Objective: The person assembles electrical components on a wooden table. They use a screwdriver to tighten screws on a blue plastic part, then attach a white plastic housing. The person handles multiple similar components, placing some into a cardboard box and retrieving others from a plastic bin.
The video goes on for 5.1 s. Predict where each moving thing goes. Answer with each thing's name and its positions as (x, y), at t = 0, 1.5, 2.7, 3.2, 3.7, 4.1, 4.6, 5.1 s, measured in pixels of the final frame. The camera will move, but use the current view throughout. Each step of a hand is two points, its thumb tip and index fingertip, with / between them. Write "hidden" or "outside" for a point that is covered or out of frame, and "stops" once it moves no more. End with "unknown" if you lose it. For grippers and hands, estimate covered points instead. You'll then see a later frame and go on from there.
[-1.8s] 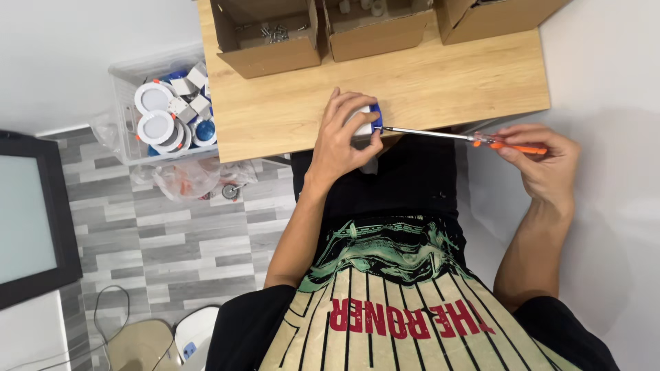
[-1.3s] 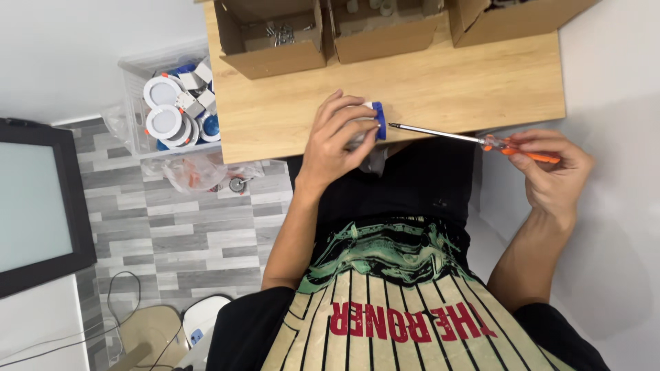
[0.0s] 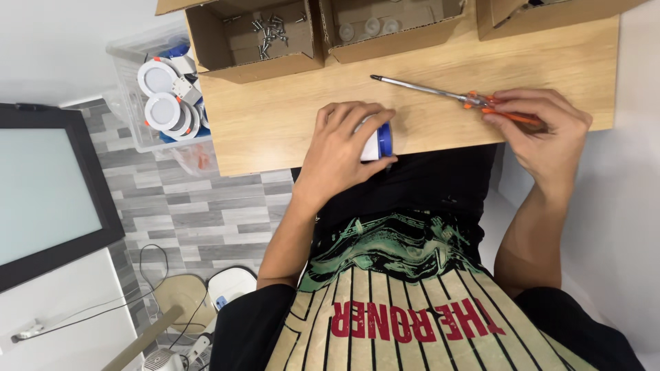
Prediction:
orange-handled screwdriver: (460, 98) (450, 86) (450, 86) (450, 86) (450, 86) (452, 89) (451, 138) (429, 165)
blue socket with flip lid and black back: (385, 139) (335, 164) (394, 166) (356, 169) (370, 170) (368, 164) (349, 142) (358, 148)
white plastic housing: (367, 141) (320, 72) stops
black rubber gasket: hidden (336, 167) (405, 165) (574, 81) hidden hidden hidden hidden
left hand: (397, 159)/(391, 114) (323, 193)/(329, 153) (389, 194)/(388, 152) (332, 181)/(354, 155) (343, 159)/(378, 151) (340, 150)/(378, 145) (327, 125)/(362, 127) (329, 134)/(369, 128)
right hand: (481, 109)/(496, 106) (497, 109)/(507, 102) (417, 147)/(417, 149) (629, 80)/(631, 80) (531, 46)/(521, 44) (434, 91)/(436, 77) (447, 139)/(436, 126) (431, 164)/(406, 159)

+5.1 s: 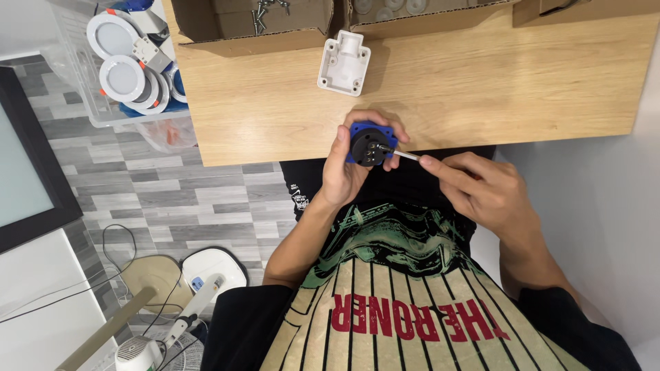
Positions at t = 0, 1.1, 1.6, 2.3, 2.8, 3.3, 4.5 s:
orange-handled screwdriver: (449, 168) (426, 187) (425, 190) (422, 194) (416, 194) (410, 193) (388, 215)
blue socket with flip lid and black back: (370, 145) (355, 155) (353, 154) (356, 156) (341, 152) (347, 155) (346, 160)
left hand: (338, 127)/(383, 122) (339, 129)/(375, 136) (334, 126)/(372, 133) (342, 132)/(377, 139) (320, 127)/(362, 134) (330, 128)/(369, 135) (322, 142)/(367, 149)
right hand: (447, 165)/(422, 160) (410, 184)/(394, 171) (410, 185)/(395, 177) (402, 190)/(386, 179) (408, 188)/(390, 180) (402, 189)/(383, 182) (391, 212)/(370, 199)

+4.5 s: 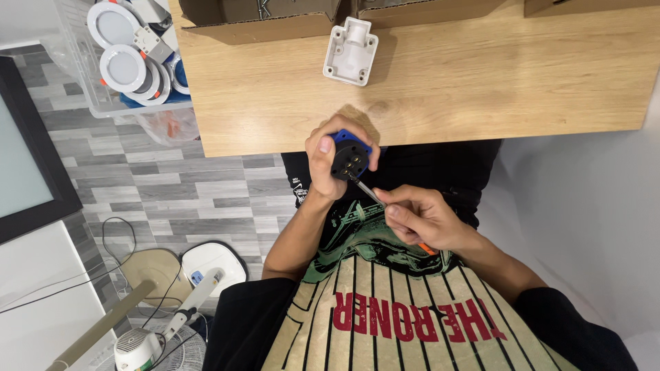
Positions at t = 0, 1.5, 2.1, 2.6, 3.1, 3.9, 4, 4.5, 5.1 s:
orange-handled screwdriver: (392, 213) (506, 92) stops
blue socket with flip lid and black back: (351, 156) (351, 150) (380, 163) (386, 161) (393, 159) (393, 169) (394, 171) (391, 174) (389, 176)
left hand: (327, 136)/(372, 145) (339, 171)/(356, 122) (395, 197)/(382, 134) (404, 192)/(386, 119) (406, 191)/(388, 123) (400, 208)/(389, 125) (400, 211)/(391, 127) (365, 171)/(404, 137) (355, 159)/(404, 137)
right hand: (394, 210)/(374, 196) (506, 87)/(466, 80) (439, 138)/(444, 125) (404, 174)/(408, 145) (397, 185)/(406, 148) (391, 200)/(403, 154) (391, 198)/(402, 155) (383, 188)/(394, 167) (385, 201)/(394, 169)

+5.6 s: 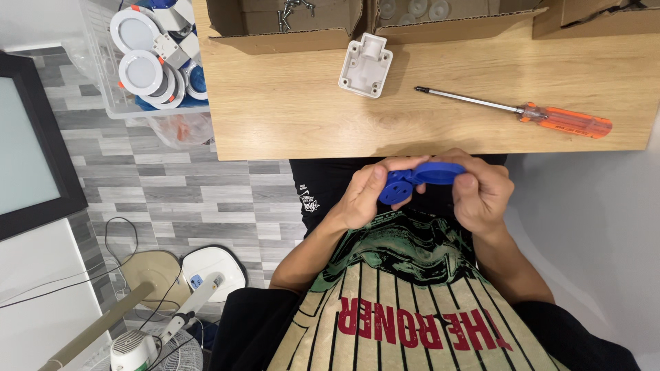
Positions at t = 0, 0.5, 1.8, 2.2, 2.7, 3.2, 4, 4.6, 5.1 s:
blue socket with flip lid and black back: (402, 185) (403, 182) (397, 171) (399, 170) (411, 169) (409, 165) stops
left hand: (378, 167)/(422, 160) (385, 159)/(428, 151) (411, 197)/(398, 136) (421, 187)/(407, 146) (422, 196)/(402, 127) (416, 188)/(403, 139) (406, 176)/(401, 133) (412, 179)/(402, 135) (409, 182)/(405, 150)
right hand: (471, 177)/(435, 165) (464, 151)/(436, 152) (426, 193)/(430, 156) (434, 174)/(428, 141) (429, 169)/(435, 151) (442, 179)/(438, 140) (417, 179)/(425, 159) (423, 166)/(429, 145) (426, 175)/(430, 132)

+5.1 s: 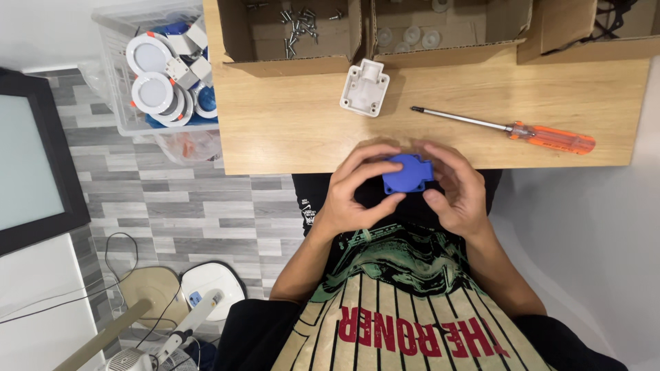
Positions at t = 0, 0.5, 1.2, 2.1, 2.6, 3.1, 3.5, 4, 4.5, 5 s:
white plastic housing: (365, 89) (365, 89) (365, 89) (363, 90) (390, 131) (414, 143) (412, 139) (410, 152) (415, 152) (420, 151)
left hand: (407, 194)/(402, 164) (408, 187)/(406, 143) unknown
right hand: (423, 188)/(427, 148) (411, 185)/(417, 177) (413, 147)/(423, 123) (404, 146)/(412, 128) (414, 154)/(430, 121) (414, 165)/(443, 125) (412, 163)/(439, 141) (426, 173)/(434, 113) (420, 176)/(443, 119) (420, 176)/(445, 124)

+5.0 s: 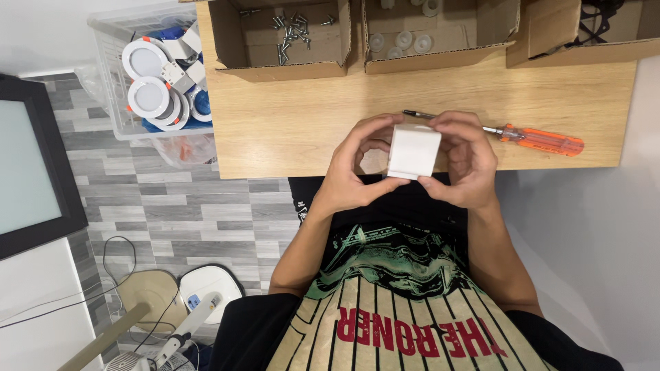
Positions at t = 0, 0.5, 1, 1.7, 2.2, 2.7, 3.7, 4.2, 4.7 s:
white plastic housing: (414, 151) (409, 146) (405, 152) (405, 146) (409, 143) (396, 143) (412, 147) (503, 57) outside
left hand: (411, 182)/(394, 116) (407, 178)/(385, 116) (408, 178)/(397, 128) (394, 168)/(402, 141) (411, 178)/(395, 113) (399, 156)/(395, 110) (407, 168)/(428, 158) (410, 155)/(406, 120) (407, 155)/(407, 131)
right hand: (415, 176)/(438, 124) (406, 174)/(441, 135) (404, 172)/(430, 138) (413, 175)/(435, 142) (410, 175)/(442, 136) (402, 175)/(423, 135) (404, 185)/(423, 116) (485, 106)/(554, 12) outside

